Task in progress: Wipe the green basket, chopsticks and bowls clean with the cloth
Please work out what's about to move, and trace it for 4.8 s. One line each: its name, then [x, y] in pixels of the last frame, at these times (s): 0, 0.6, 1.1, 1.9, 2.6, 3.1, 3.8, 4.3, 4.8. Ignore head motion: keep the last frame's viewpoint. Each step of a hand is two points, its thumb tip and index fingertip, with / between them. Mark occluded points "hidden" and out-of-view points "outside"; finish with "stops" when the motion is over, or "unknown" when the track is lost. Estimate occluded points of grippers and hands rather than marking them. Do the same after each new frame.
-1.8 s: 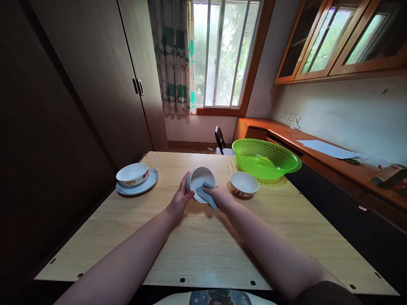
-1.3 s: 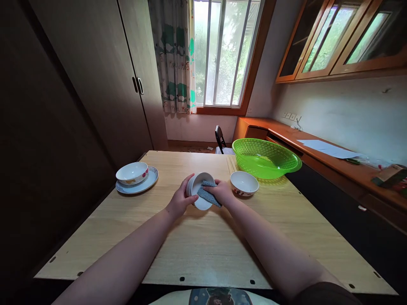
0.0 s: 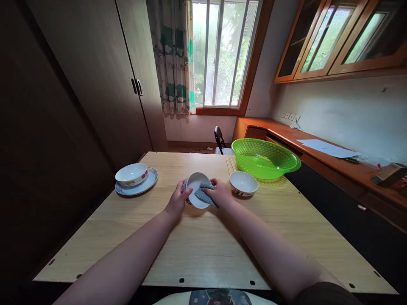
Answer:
white bowl with red pattern: [198, 191] [186, 182] [193, 187] [198, 193] [201, 198] [199, 194] [200, 196] stops
blue-grey cloth: [205, 196] [193, 183] [198, 189] [194, 196] [200, 197] [196, 207] [198, 195] [197, 200] [198, 195]
left hand: [192, 187]/[191, 180] [176, 179]/[179, 179] [186, 183]/[186, 180] [190, 185]/[193, 187] [194, 189]/[196, 187] [190, 186]/[193, 185] [192, 187]/[195, 188] stops
right hand: [203, 188]/[207, 183] [202, 194]/[195, 185] [203, 193]/[201, 188] [199, 207]/[187, 207] [203, 201]/[202, 201] [197, 208]/[185, 210] [201, 201]/[201, 201] [193, 201]/[187, 197] [203, 200]/[200, 200]

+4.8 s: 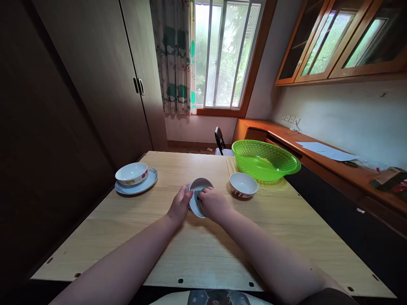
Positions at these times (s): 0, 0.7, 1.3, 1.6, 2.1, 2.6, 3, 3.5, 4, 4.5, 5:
white bowl with red pattern: [201, 197] [190, 185] [190, 183] [197, 186] [197, 196] [195, 201] [195, 201] [195, 196] [196, 204] [196, 203] [193, 206]
blue-grey cloth: [198, 196] [188, 196] [194, 188] [195, 194] [208, 197] [195, 189] [200, 189] [201, 206] [203, 206] [203, 204] [203, 197]
left hand: [193, 188]/[196, 185] [177, 181]/[182, 183] [179, 180]/[187, 178] [185, 182]/[194, 183] [187, 183]/[192, 185] [186, 184]/[184, 198] [186, 185]/[189, 198] [185, 184]/[187, 198] [192, 188]/[192, 202] [191, 188]/[192, 202] [190, 187]/[194, 198]
right hand: [202, 200]/[200, 201] [197, 205]/[191, 205] [199, 195]/[196, 186] [197, 200]/[197, 195] [206, 186]/[208, 197] [201, 196]/[193, 188] [197, 193]/[201, 182] [204, 185]/[205, 184] [207, 181]/[207, 184] [203, 187]/[204, 186] [195, 200]/[189, 185]

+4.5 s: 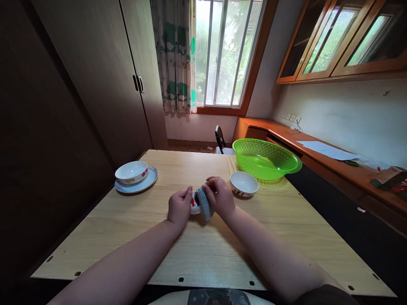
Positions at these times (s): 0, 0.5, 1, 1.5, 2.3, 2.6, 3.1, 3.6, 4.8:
white bowl with red pattern: [197, 202] [194, 205] [196, 200] [196, 200] [194, 183] [192, 184] [193, 181] [194, 182] [190, 186]
blue-grey cloth: [204, 203] [203, 196] [203, 189] [205, 187] hidden hidden [202, 171] [206, 178] [199, 183]
left hand: [191, 187]/[192, 201] [191, 186]/[194, 197] [191, 186]/[194, 198] [188, 185]/[188, 200] [183, 171]/[183, 181] [185, 173]/[184, 184] [179, 171]/[179, 181] [180, 170]/[180, 180] [178, 175]/[177, 189]
right hand: [203, 186]/[205, 185] [195, 199]/[190, 184] [200, 192]/[199, 177] [207, 185]/[201, 176] [204, 166]/[197, 163] [196, 173]/[190, 167] [205, 166]/[198, 161] [202, 164]/[197, 164] [201, 169]/[196, 168]

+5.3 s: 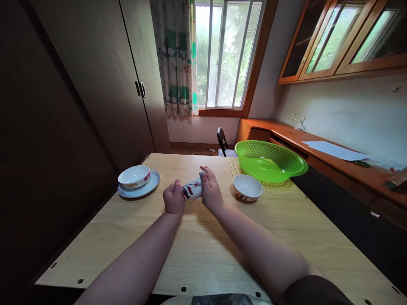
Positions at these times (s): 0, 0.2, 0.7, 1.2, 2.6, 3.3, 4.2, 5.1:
blue-grey cloth: [202, 175] [204, 178] [210, 186] [206, 192] [209, 189] [208, 189] [214, 199] [209, 186]
left hand: [179, 179]/[178, 194] [178, 179]/[176, 191] [177, 180]/[182, 180] [189, 180]/[190, 192] [183, 181]/[181, 194] [183, 181]/[181, 194] [185, 181]/[183, 194] [177, 180]/[180, 182]
right hand: [204, 172]/[200, 167] [207, 170]/[200, 167] [210, 168]/[206, 177] [202, 174]/[208, 185] [204, 168]/[206, 171] [209, 167]/[207, 169] [206, 169]/[212, 180] [211, 167]/[209, 172]

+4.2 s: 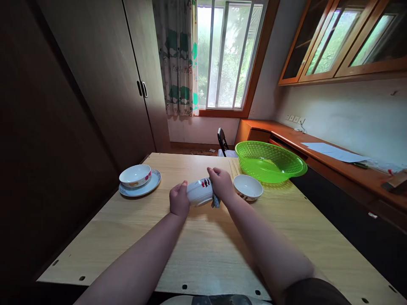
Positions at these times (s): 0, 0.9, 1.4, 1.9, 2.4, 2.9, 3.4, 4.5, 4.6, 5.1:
white bowl with red pattern: [200, 192] [194, 188] [192, 191] [194, 186] [194, 187] [193, 186] [195, 191] stops
blue-grey cloth: [216, 198] [210, 185] [195, 177] [206, 171] [203, 171] [208, 181] [204, 186] stops
left hand: [187, 181]/[184, 194] [178, 179]/[182, 182] [183, 180]/[187, 188] [179, 179]/[182, 184] [180, 180]/[182, 188] [175, 179]/[179, 184] [181, 176]/[188, 183] [184, 179]/[187, 192] stops
right hand: [208, 168]/[213, 180] [212, 167]/[210, 172] [199, 179]/[194, 168] [209, 170]/[204, 167] [206, 170]/[201, 164] [209, 165]/[201, 171] [201, 172]/[202, 180] [205, 170]/[208, 179] stops

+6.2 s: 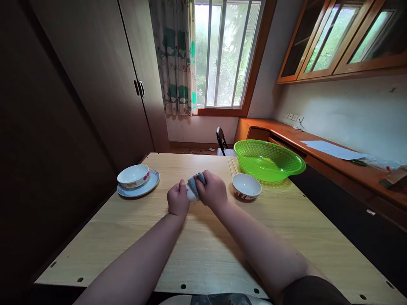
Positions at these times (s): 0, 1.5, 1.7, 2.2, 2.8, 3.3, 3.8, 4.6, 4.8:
blue-grey cloth: [195, 184] [206, 182] [196, 184] [209, 180] [208, 181] [210, 182] [197, 193] [198, 188] [208, 180]
left hand: [183, 180]/[186, 192] [179, 178]/[181, 189] [182, 179]/[185, 190] [176, 178]/[176, 191] [177, 179]/[177, 192] [180, 177]/[185, 187] [185, 181]/[186, 195] [184, 181]/[184, 195] [179, 181]/[183, 195]
right hand: [197, 176]/[201, 183] [206, 167]/[208, 175] [198, 174]/[204, 181] [209, 166]/[208, 173] [209, 166]/[208, 172] [209, 164]/[211, 175] [194, 177]/[200, 187] [198, 171]/[194, 176] [206, 164]/[202, 172]

